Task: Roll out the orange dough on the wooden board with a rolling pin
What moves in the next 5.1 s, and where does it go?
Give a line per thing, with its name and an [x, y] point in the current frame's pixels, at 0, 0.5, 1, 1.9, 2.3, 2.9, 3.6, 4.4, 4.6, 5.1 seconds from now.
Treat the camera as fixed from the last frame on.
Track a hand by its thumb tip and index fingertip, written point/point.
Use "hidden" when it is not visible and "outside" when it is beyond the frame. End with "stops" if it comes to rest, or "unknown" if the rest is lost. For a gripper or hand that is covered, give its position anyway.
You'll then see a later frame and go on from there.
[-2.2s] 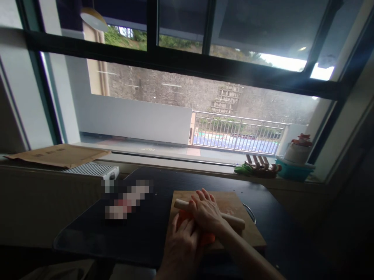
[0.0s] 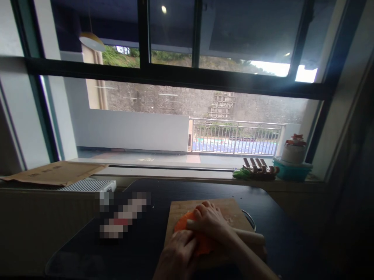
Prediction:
wooden rolling pin: [225, 232] [226, 225] [224, 218] [224, 219] [225, 221] [224, 212] [218, 217] [218, 212] stops
orange dough: [193, 233] [196, 231] [196, 231] [195, 231] [195, 231] [194, 223] [195, 230] stops
left hand: [194, 252]/[201, 245] [195, 253]/[203, 246] [195, 253]/[203, 243] [198, 251]/[204, 243] [198, 250]/[205, 242] [177, 225]/[190, 215] [199, 246]/[202, 241] stops
right hand: [197, 208]/[197, 214] [192, 203]/[195, 199] [194, 197]/[196, 197] [194, 200]/[195, 201] [192, 205]/[192, 204] [211, 209]/[207, 208] [191, 198]/[192, 196] [194, 194]/[196, 193] stops

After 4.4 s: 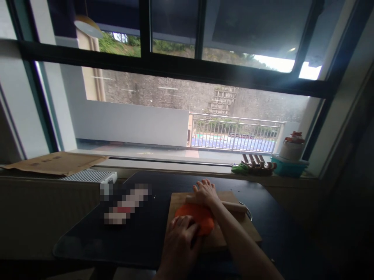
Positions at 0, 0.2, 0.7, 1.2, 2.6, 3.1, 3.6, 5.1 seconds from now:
wooden rolling pin: [216, 205] [216, 206] [216, 205] [216, 200] [213, 203] [214, 208] [212, 216] [211, 212]
left hand: [200, 234]/[202, 231] [198, 234]/[202, 230] [198, 233]/[202, 230] [189, 220]/[193, 215] [181, 227]/[185, 209] [178, 229]/[187, 219] [189, 240]/[194, 234] [188, 239]/[195, 235]
right hand: [193, 187]/[196, 187] [192, 190]/[194, 189] [193, 187]/[195, 188] [197, 180]/[197, 182] [210, 208]/[206, 207] [213, 213]/[208, 212] [192, 202]/[190, 202] [186, 196]/[187, 194]

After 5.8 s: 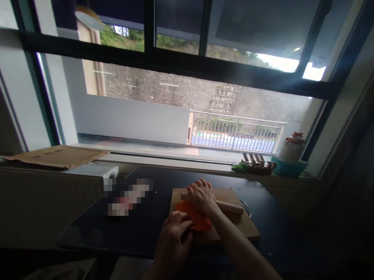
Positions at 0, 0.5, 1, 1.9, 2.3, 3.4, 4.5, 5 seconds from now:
wooden rolling pin: [212, 203] [214, 200] [217, 191] [217, 208] [216, 201] stops
orange dough: [192, 215] [193, 211] [200, 199] [198, 218] stops
left hand: [188, 229]/[196, 225] [184, 226]/[196, 217] [195, 208]/[200, 201] [186, 226]/[195, 219] stops
right hand: [189, 187]/[190, 189] [195, 186]/[198, 195] [205, 176]/[205, 187] [190, 192]/[192, 193] [192, 183]/[194, 182] [193, 185]/[194, 184] [192, 182]/[195, 183] [193, 182]/[195, 184]

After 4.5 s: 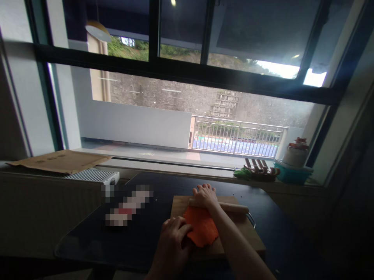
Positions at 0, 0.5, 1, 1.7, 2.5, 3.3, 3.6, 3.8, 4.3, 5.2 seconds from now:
wooden rolling pin: [219, 206] [220, 207] [220, 210] [220, 208] [221, 216] [231, 200] [221, 220] [220, 212] [220, 212] [221, 217]
orange dough: [200, 225] [200, 225] [199, 223] [200, 225] [198, 226] [202, 212] [202, 228] [201, 228] stops
left hand: [187, 237]/[195, 229] [188, 236]/[195, 229] [188, 237]/[195, 230] [186, 236]/[194, 229] [189, 236]/[196, 229] [184, 222]/[196, 213] [196, 248]/[202, 239] [199, 247]/[203, 240] [201, 247]/[205, 243] [202, 247]/[204, 243]
right hand: [194, 188]/[197, 190] [195, 189]/[197, 191] [194, 195]/[197, 197] [196, 191]/[198, 193] [194, 206]/[195, 198] [219, 181]/[217, 189] [204, 201]/[203, 210] [198, 192]/[199, 193] [196, 194]/[198, 193] [196, 198]/[197, 201]

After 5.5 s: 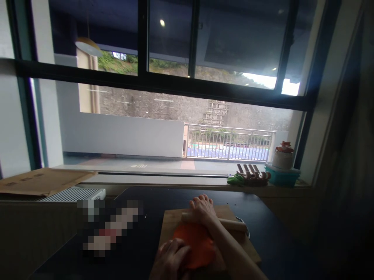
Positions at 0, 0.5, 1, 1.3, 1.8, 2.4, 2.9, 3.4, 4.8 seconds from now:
wooden rolling pin: [214, 222] [221, 216] [215, 225] [214, 225] [216, 227] [218, 233] [218, 229] [219, 223] [217, 229]
orange dough: [194, 245] [195, 217] [190, 235] [191, 229] [197, 238] [195, 244] [195, 242] [197, 237] [196, 241]
left hand: [181, 270]/[191, 250] [183, 221]/[193, 213] [181, 249]/[181, 234] [183, 234]/[181, 222] [181, 253]/[189, 245] [191, 264]/[194, 252] [190, 262]/[194, 253] [189, 261]/[193, 249] [191, 261]/[195, 253]
right hand: [191, 201]/[192, 202] [213, 213]/[212, 216] [207, 225]/[201, 220] [204, 225]/[202, 221] [207, 225]/[204, 225] [193, 219]/[193, 215] [194, 214]/[195, 210] [194, 206]/[196, 204] [190, 225]/[185, 220]

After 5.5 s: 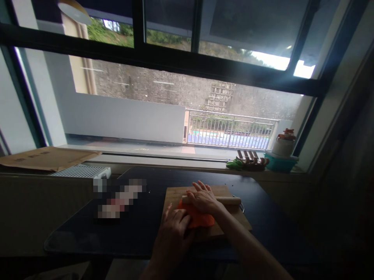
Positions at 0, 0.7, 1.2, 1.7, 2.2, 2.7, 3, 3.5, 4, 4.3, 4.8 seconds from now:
wooden rolling pin: [212, 201] [210, 194] [222, 188] [218, 202] [219, 201] [219, 202] [219, 202] [217, 197] [222, 190] [217, 205] [217, 207]
orange dough: [195, 213] [195, 212] [188, 198] [191, 211] [191, 212] [191, 211] [191, 212] [191, 212] [198, 213] [197, 219] [194, 217]
left hand: [191, 228]/[194, 222] [176, 222]/[186, 216] [177, 207]/[186, 206] [193, 226]/[197, 223] [195, 226]/[198, 226] [195, 225]/[198, 224] [195, 226]/[198, 224] [192, 225]/[200, 219] [190, 223]/[198, 219] [181, 232]/[192, 228] [184, 230]/[190, 229]
right hand: [189, 193]/[187, 193] [195, 179]/[195, 184] [207, 171]/[206, 175] [191, 181]/[192, 178] [193, 178]/[195, 175] [190, 183]/[192, 177] [189, 183]/[191, 177] [193, 174]/[195, 181] [201, 175]/[203, 185] [190, 190]/[190, 193] [188, 196]/[188, 191]

